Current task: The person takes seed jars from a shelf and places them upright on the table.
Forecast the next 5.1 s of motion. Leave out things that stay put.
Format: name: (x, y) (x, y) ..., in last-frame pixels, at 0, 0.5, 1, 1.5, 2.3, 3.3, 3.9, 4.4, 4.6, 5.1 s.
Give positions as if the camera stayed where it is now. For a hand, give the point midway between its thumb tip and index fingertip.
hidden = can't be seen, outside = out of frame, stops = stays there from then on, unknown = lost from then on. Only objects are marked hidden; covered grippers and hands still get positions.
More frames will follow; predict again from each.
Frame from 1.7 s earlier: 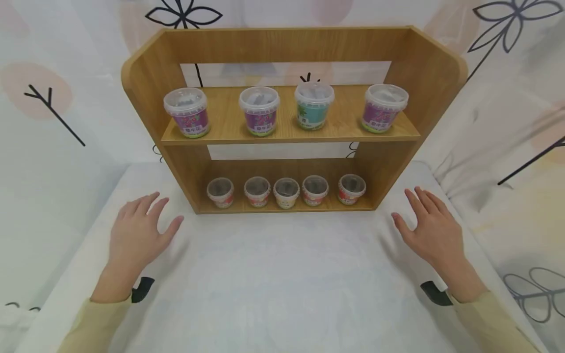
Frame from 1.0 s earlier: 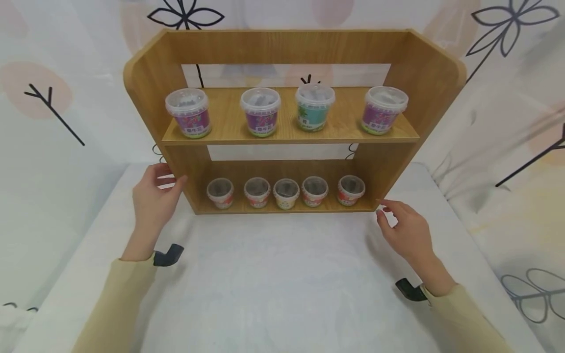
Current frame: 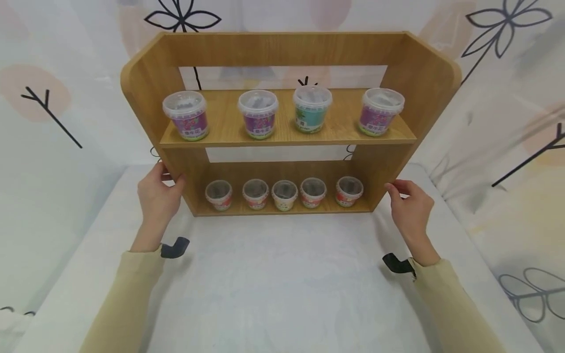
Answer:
purple-label seed jar: (380, 112) (380, 112) (380, 112) (380, 112) (380, 112) (380, 112) (381, 113) (382, 114) (386, 115) (390, 129)
left hand: (184, 168) (182, 170) (183, 169) (169, 165) (176, 153) (184, 162) stops
right hand: (400, 182) (400, 183) (401, 182) (417, 176) (426, 133) (397, 103) (395, 102) (398, 103) (404, 104) (411, 118)

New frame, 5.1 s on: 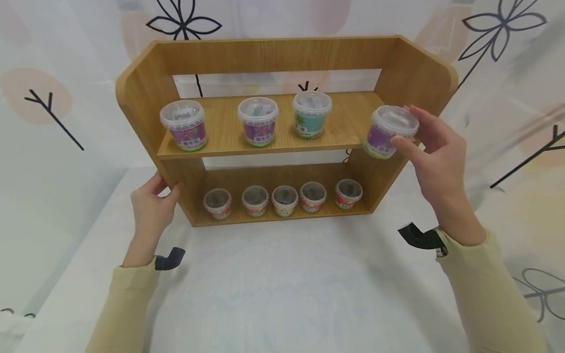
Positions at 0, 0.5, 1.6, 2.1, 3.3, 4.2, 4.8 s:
purple-label seed jar: (389, 131) (379, 155) (296, 224) (260, 242) (226, 249) stops
right hand: (411, 121) (399, 148) (307, 224) (269, 241) (231, 251) (245, 238) (293, 199)

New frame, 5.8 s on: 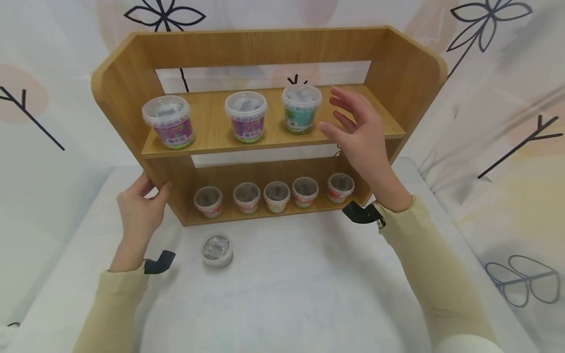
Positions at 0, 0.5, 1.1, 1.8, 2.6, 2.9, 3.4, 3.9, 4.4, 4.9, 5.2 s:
teal-label seed jar: (301, 108) (301, 108) (301, 108) (308, 112) (303, 155) (283, 183) (263, 215) (260, 234) (259, 245) stops
right hand: (334, 105) (320, 102) (318, 103) (326, 104) (325, 149) (302, 182) (281, 218) (278, 235) (274, 242) stops

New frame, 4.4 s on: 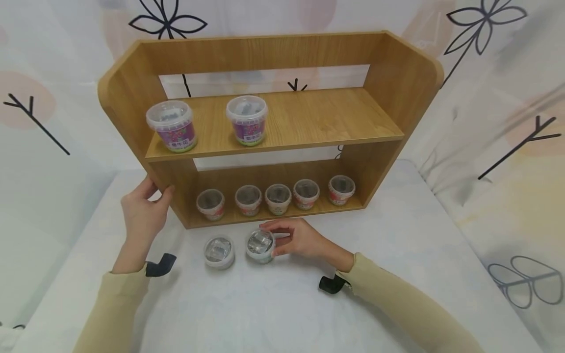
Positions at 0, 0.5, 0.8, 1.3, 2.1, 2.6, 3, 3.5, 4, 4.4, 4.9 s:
right hand: (275, 244) (275, 246) (274, 243) (278, 229) (300, 171) (301, 137) (283, 120) (274, 113) (269, 113) (265, 115) (272, 116)

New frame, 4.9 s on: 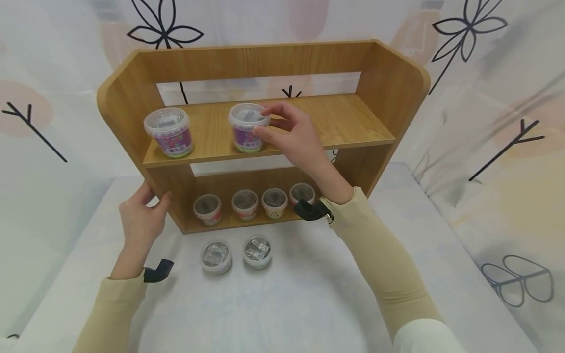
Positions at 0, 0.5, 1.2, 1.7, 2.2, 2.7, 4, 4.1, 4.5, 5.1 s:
purple-label seed jar: (249, 127) (258, 134) (272, 148) (286, 174) (291, 204) (293, 224) (294, 244) stops
right hand: (267, 121) (278, 130) (296, 145) (308, 173) (310, 207) (312, 228) (313, 251) (313, 250) (310, 242) (302, 218)

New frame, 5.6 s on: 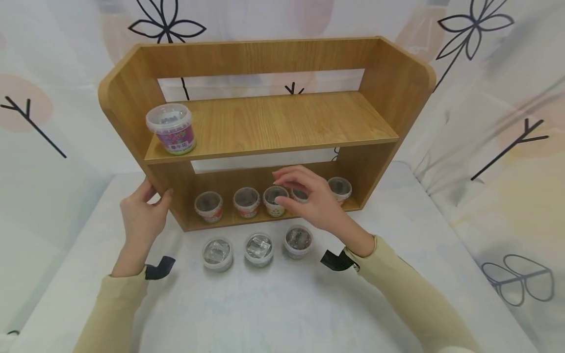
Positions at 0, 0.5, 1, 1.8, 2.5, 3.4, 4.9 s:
purple-label seed jar: (172, 128) (172, 128) (172, 128) (171, 129) (180, 128) (196, 137) (264, 189)
right hand: (285, 194) (261, 166) (223, 139) (185, 129) (191, 131) (212, 141) (281, 194)

